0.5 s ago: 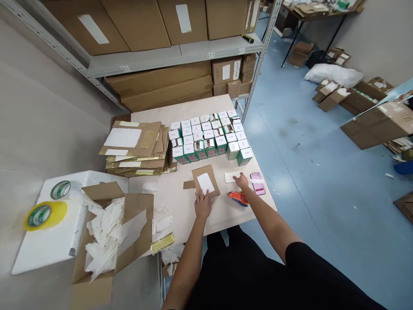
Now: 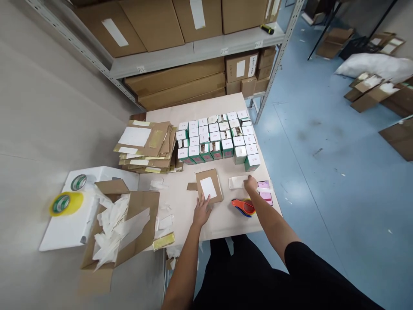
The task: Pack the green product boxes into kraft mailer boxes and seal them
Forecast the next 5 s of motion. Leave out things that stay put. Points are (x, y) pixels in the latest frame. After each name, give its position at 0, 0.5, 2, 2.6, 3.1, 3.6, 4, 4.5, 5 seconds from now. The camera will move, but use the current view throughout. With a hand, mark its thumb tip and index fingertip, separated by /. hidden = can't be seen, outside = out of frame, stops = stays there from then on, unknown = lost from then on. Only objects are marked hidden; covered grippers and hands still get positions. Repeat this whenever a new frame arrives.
white adhesive label: (238, 182) (242, 183) (275, 186) (248, 194) (224, 186) (227, 187) (230, 188) (228, 187) (235, 204)
white label sheet: hidden (236, 182) (235, 186) (237, 190) stops
left hand: (211, 208)/(209, 196) (230, 186)/(231, 178) (247, 187)/(243, 184) (243, 203)/(240, 197) (229, 199)/(226, 191) (231, 199)/(228, 192) (232, 200)/(229, 191) (233, 200)/(229, 192) (242, 205)/(239, 198)
right hand: (246, 180)/(247, 179) (252, 183)/(253, 187) (289, 187)/(283, 187) (260, 196)/(257, 188) (240, 210)/(237, 204) (243, 208)/(241, 207) stops

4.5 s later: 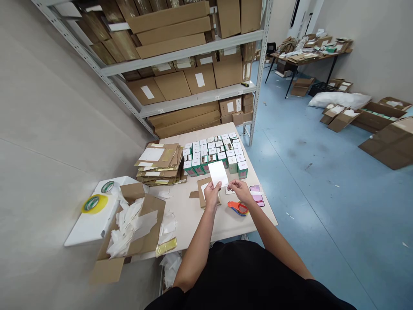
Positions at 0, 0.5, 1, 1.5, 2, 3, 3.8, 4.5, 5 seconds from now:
white adhesive label: (218, 174) (223, 185) (223, 184) (215, 185) (178, 198) (47, 287) outside (105, 227) (180, 187)
label backing paper: hidden hidden hidden (217, 179) (189, 198) (86, 265) outside hidden hidden
left hand: (221, 181)/(220, 180) (227, 184)/(227, 182) (219, 182)/(222, 183) (218, 190)/(217, 183) (173, 199)/(179, 199) (36, 299)/(57, 289) outside (119, 231)/(108, 227) (177, 197)/(175, 200)
right hand: (229, 184)/(229, 186) (228, 183)/(228, 186) (228, 186)/(228, 189) (219, 191)/(220, 193) (196, 194)/(198, 196) (89, 261)/(100, 255) outside (109, 230)/(117, 231) (183, 193)/(186, 195)

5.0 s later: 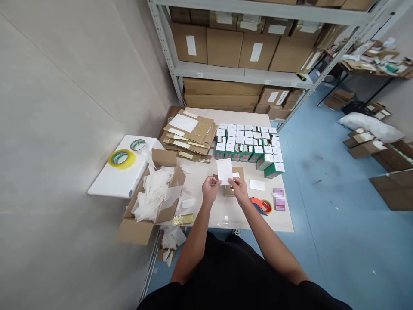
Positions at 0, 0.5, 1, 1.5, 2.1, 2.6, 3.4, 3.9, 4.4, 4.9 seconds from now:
kraft mailer box: (235, 181) (235, 181) (234, 179) (227, 181) (217, 184) (218, 176) (154, 262) outside outside outside
white adhesive label: (225, 171) (235, 178) (234, 179) (224, 183) (217, 184) (219, 176) (151, 265) outside hidden hidden
left hand: (220, 181)/(216, 182) (230, 185)/(229, 185) (230, 185)/(229, 183) (227, 190)/(223, 183) (218, 196)/(212, 183) (221, 192)/(210, 179) (180, 283)/(146, 273) outside unknown
right hand: (229, 179)/(228, 181) (238, 184)/(241, 181) (238, 186)/(241, 183) (231, 193)/(232, 188) (224, 195)/(226, 187) (229, 188)/(226, 178) (187, 260)/(175, 234) outside outside outside

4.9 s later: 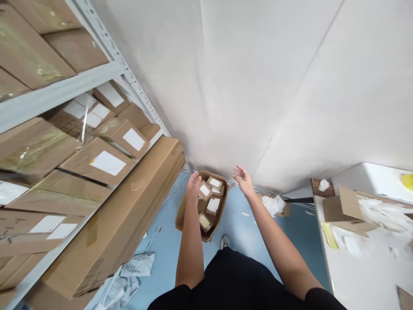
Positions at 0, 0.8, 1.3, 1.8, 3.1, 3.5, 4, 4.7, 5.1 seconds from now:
orange and blue tape dispenser: outside outside outside outside outside outside outside outside (410, 198)
left hand: (201, 176)/(198, 172) (393, 233)/(382, 220) outside outside outside unknown
right hand: (233, 176)/(236, 166) outside outside outside outside outside outside outside outside

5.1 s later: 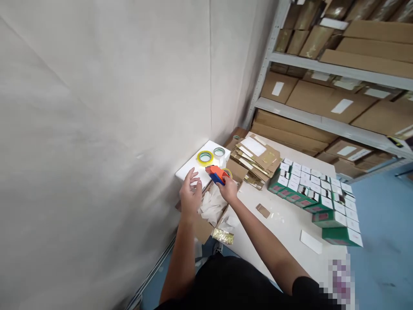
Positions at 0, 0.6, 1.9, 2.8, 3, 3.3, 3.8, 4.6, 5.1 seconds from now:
orange and blue tape dispenser: (218, 175) (197, 174) (197, 167) stops
green and white product box: (353, 226) (353, 226) (353, 226) (347, 216) (348, 218) (351, 220) (382, 225) (355, 204) (281, 212)
left hand: (199, 180)/(195, 169) (194, 178)/(191, 168) outside (348, 223)/(346, 218) (353, 225)/(349, 220) (352, 224)/(352, 219) (376, 226)/(383, 220) (351, 208)/(354, 202) (277, 216)/(282, 208)
right hand: (217, 182)/(219, 180) (202, 174)/(201, 168) (355, 220)/(355, 214) (352, 222)/(350, 218) (350, 221)/(348, 217) (356, 224)/(353, 220) (389, 230)/(386, 225) (359, 212)/(360, 204) (284, 217)/(285, 211)

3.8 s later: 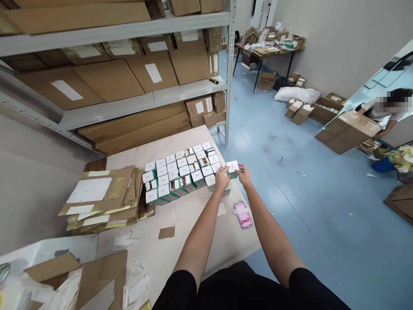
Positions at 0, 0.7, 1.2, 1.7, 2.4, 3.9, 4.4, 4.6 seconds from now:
green and white product box: (233, 169) (187, 193) (163, 246) (170, 251) (178, 248) (178, 245) (177, 246) (175, 247)
left hand: (229, 175)/(230, 165) (184, 203)/(183, 194) (160, 256)/(160, 242) (164, 257)/(167, 243) (176, 257)/(177, 237) unknown
right hand: (235, 170)/(236, 164) (192, 199)/(194, 185) (164, 251)/(167, 239) (166, 267)/(177, 242) (177, 267)/(185, 245) (184, 261)/(185, 240) (181, 251)/(183, 242) (179, 248)/(183, 242)

